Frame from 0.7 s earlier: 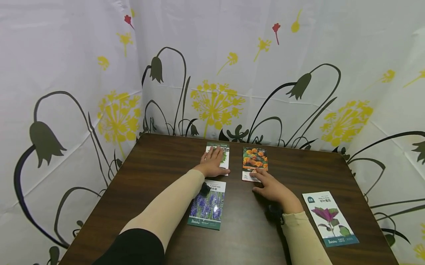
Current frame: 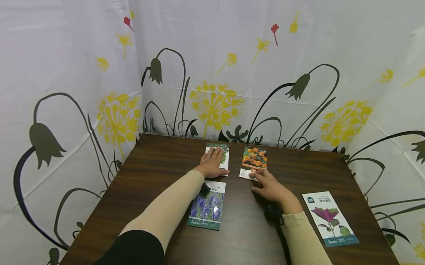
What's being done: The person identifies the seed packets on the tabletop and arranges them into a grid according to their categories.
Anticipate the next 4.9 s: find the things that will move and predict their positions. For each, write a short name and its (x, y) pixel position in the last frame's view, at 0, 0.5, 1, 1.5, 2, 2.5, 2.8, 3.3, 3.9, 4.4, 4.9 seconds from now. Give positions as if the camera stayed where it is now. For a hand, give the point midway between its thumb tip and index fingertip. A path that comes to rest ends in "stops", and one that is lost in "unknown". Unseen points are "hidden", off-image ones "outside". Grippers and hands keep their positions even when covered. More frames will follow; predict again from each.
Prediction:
white seed packet with purple leaf picture: (329, 218) (329, 218) (329, 218) (329, 218) (329, 218) (329, 218) (329, 218) (329, 218) (329, 218) (325, 218) (315, 216)
right hand: (242, 181) (241, 181) (242, 178) (248, 175) (270, 183) (302, 195) (308, 196) (312, 201) (312, 204) (306, 210) (298, 209)

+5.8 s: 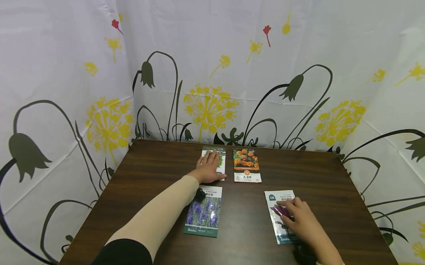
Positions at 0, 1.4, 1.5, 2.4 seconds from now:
white seed packet with purple leaf picture: (286, 216) (251, 213) stops
right hand: (269, 209) (246, 222) (245, 222) (243, 225)

